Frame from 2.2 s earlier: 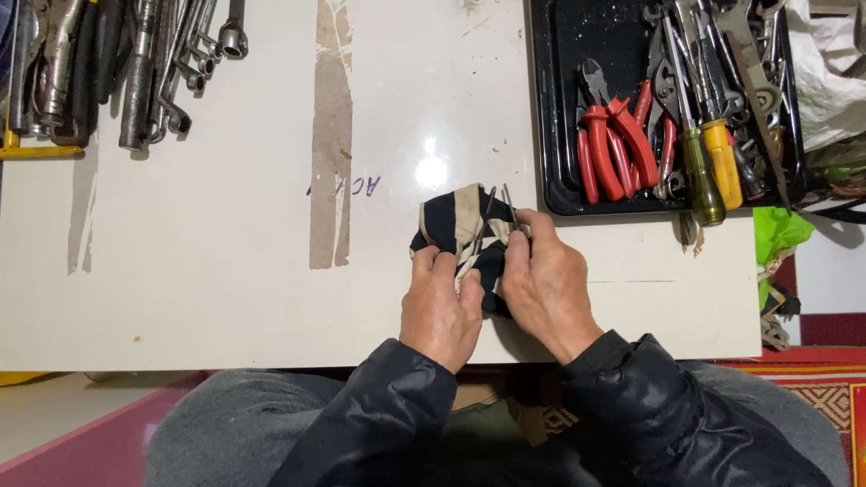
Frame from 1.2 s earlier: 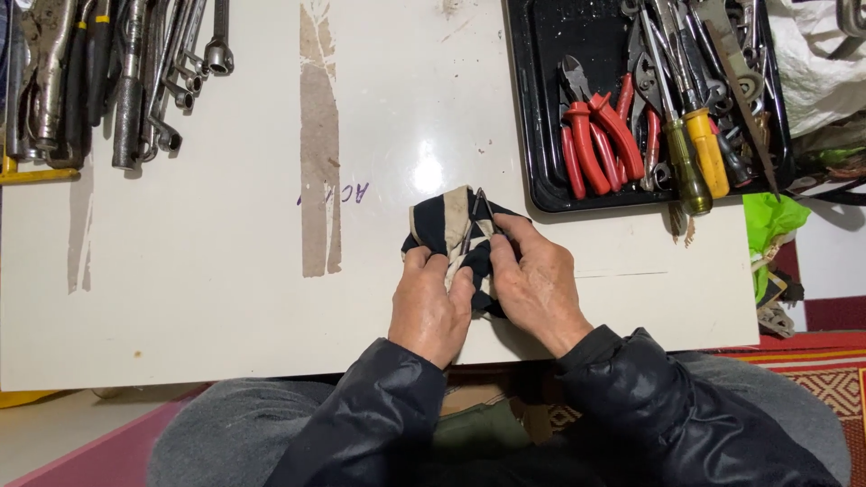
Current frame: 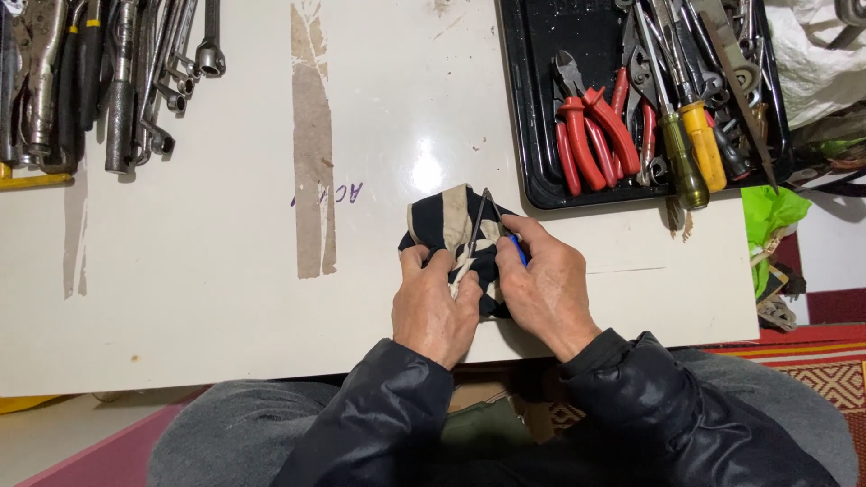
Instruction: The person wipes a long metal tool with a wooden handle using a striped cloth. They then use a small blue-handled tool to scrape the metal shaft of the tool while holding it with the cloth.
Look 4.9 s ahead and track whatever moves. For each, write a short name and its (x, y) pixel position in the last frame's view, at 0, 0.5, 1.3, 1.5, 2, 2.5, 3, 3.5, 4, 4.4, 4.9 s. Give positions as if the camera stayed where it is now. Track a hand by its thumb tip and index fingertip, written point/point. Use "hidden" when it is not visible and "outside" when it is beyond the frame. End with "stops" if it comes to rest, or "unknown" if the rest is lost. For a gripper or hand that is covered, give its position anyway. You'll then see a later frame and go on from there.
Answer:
left hand: (470, 275)/(453, 266) (469, 273)/(453, 263) (468, 273)/(451, 263) (466, 273)/(451, 264) (465, 272)/(451, 264) (464, 272)/(450, 262) (470, 276)/(453, 264) (478, 281)/(460, 271) (481, 282)/(462, 269) (481, 297)/(460, 274) (486, 303)/(469, 282)

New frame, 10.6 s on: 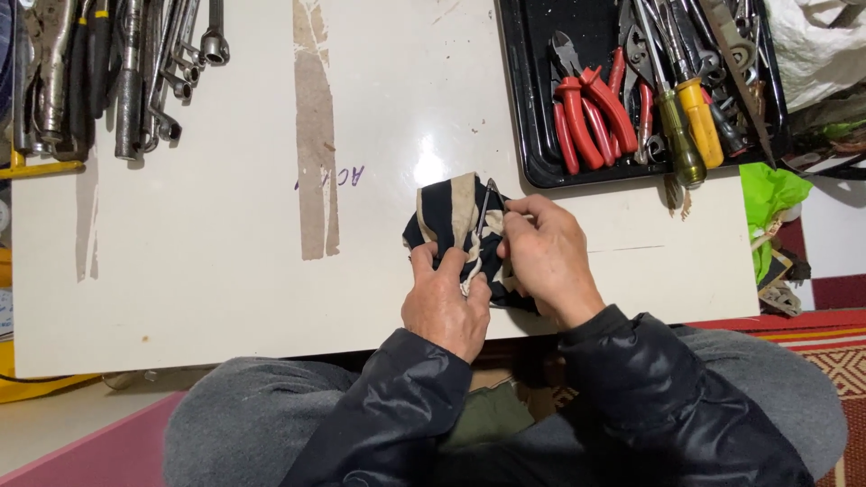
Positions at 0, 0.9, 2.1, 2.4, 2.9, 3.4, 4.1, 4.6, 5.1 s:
black and cream striped cloth: (465, 235) (465, 236) (464, 237) (460, 242) (457, 253) (453, 257) (446, 276) (443, 262) (443, 262)
long wooden-handled screwdriver: (471, 269) (473, 270) (474, 273) (475, 278) (480, 295) (482, 297) (483, 298) (481, 293) (475, 282)
small blue-handled screwdriver: (517, 216) (515, 225) (504, 227) (489, 227) (474, 222) (471, 221) (474, 220) (474, 220) (503, 217)
left hand: (478, 279)/(466, 264) (477, 277)/(466, 262) (479, 279)/(462, 260) (484, 288)/(442, 227) (487, 296)/(453, 275) (480, 291)/(453, 279) (478, 323)/(451, 349) (489, 328)/(507, 342) (482, 323)/(490, 325)
right hand: (514, 217)/(505, 212) (507, 227)/(504, 208) (486, 228)/(503, 228) (473, 237)/(488, 235) (470, 241)/(476, 240) (467, 244)/(475, 241) (466, 239)/(483, 250) (459, 227)/(471, 236) (502, 222)/(495, 208)

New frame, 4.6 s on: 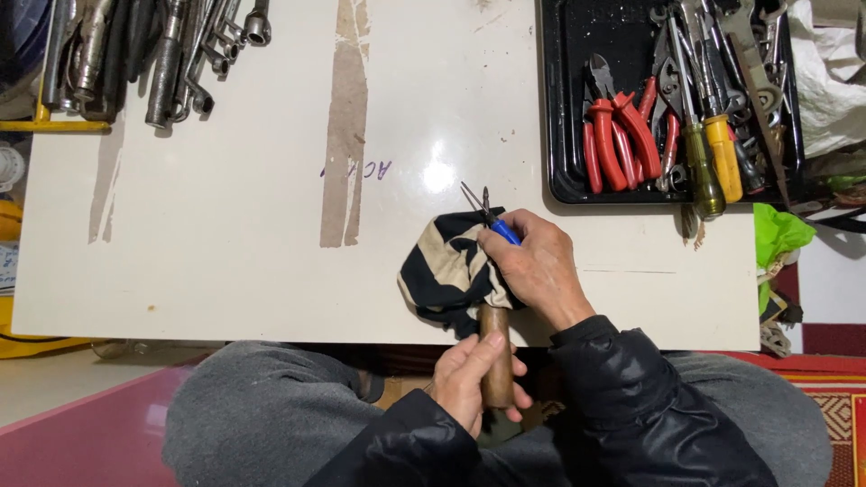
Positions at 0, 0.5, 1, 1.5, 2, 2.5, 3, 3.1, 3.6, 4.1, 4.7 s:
small blue-handled screwdriver: (497, 225) (525, 224) (518, 222) (516, 223) (516, 226) (521, 223) (522, 224) (525, 224) (525, 224) (527, 223) (526, 231)
left hand: (498, 333)/(513, 349) (492, 327)/(497, 330) (490, 326)/(494, 325) (490, 327)/(498, 325) (488, 329)/(497, 331) (489, 327)/(498, 330) (489, 328)/(500, 336) (490, 327)/(499, 338) (490, 328)/(499, 333) (488, 327)/(498, 340) (483, 325)/(492, 334)
right hand: (481, 230)/(490, 240) (525, 230)/(517, 216) (518, 228)/(513, 215) (517, 225)/(510, 213) (514, 231)/(512, 214) (520, 223)/(510, 219) (525, 226)/(511, 227) (527, 224)/(512, 226) (527, 222)/(509, 227) (527, 223)/(508, 228) (523, 229)/(505, 228)

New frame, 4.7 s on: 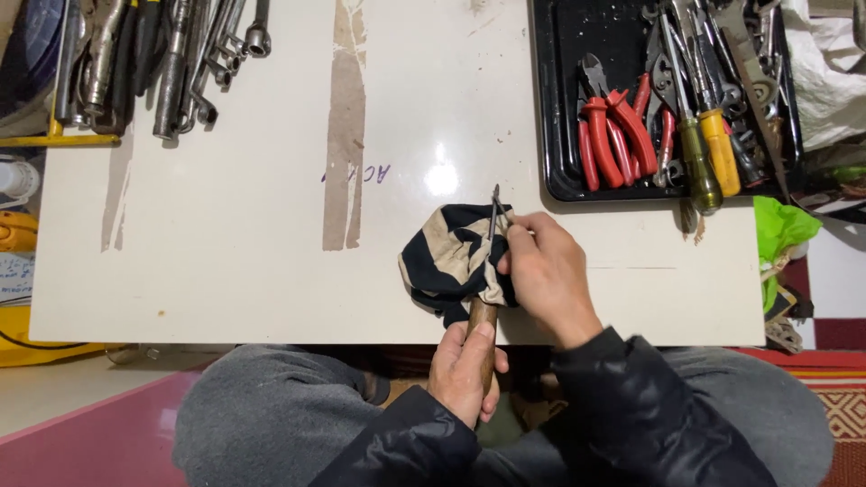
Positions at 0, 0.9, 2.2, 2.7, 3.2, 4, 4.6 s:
black and cream striped cloth: (460, 264) (460, 264) (460, 264) (460, 264) (444, 257) (484, 260) (505, 255)
long wooden-handled screwdriver: (486, 289) (481, 294) (451, 278) (439, 273) (412, 281) (411, 312) (435, 330)
small blue-handled screwdriver: (521, 229) (567, 241) (580, 243) (581, 247) (591, 260) hidden hidden
left hand: (483, 324)/(493, 332) (460, 320)/(498, 325) (454, 311)/(434, 276) (446, 318)/(421, 283) (404, 348)/(405, 300) (404, 382)/(397, 326) (435, 403)/(410, 347)
right hand: (519, 228)/(502, 226) (559, 247)/(564, 224) (575, 246)/(581, 228) (563, 247)/(583, 236) (489, 280)/(478, 261) (543, 240)/(525, 200) (570, 215)/(554, 173)

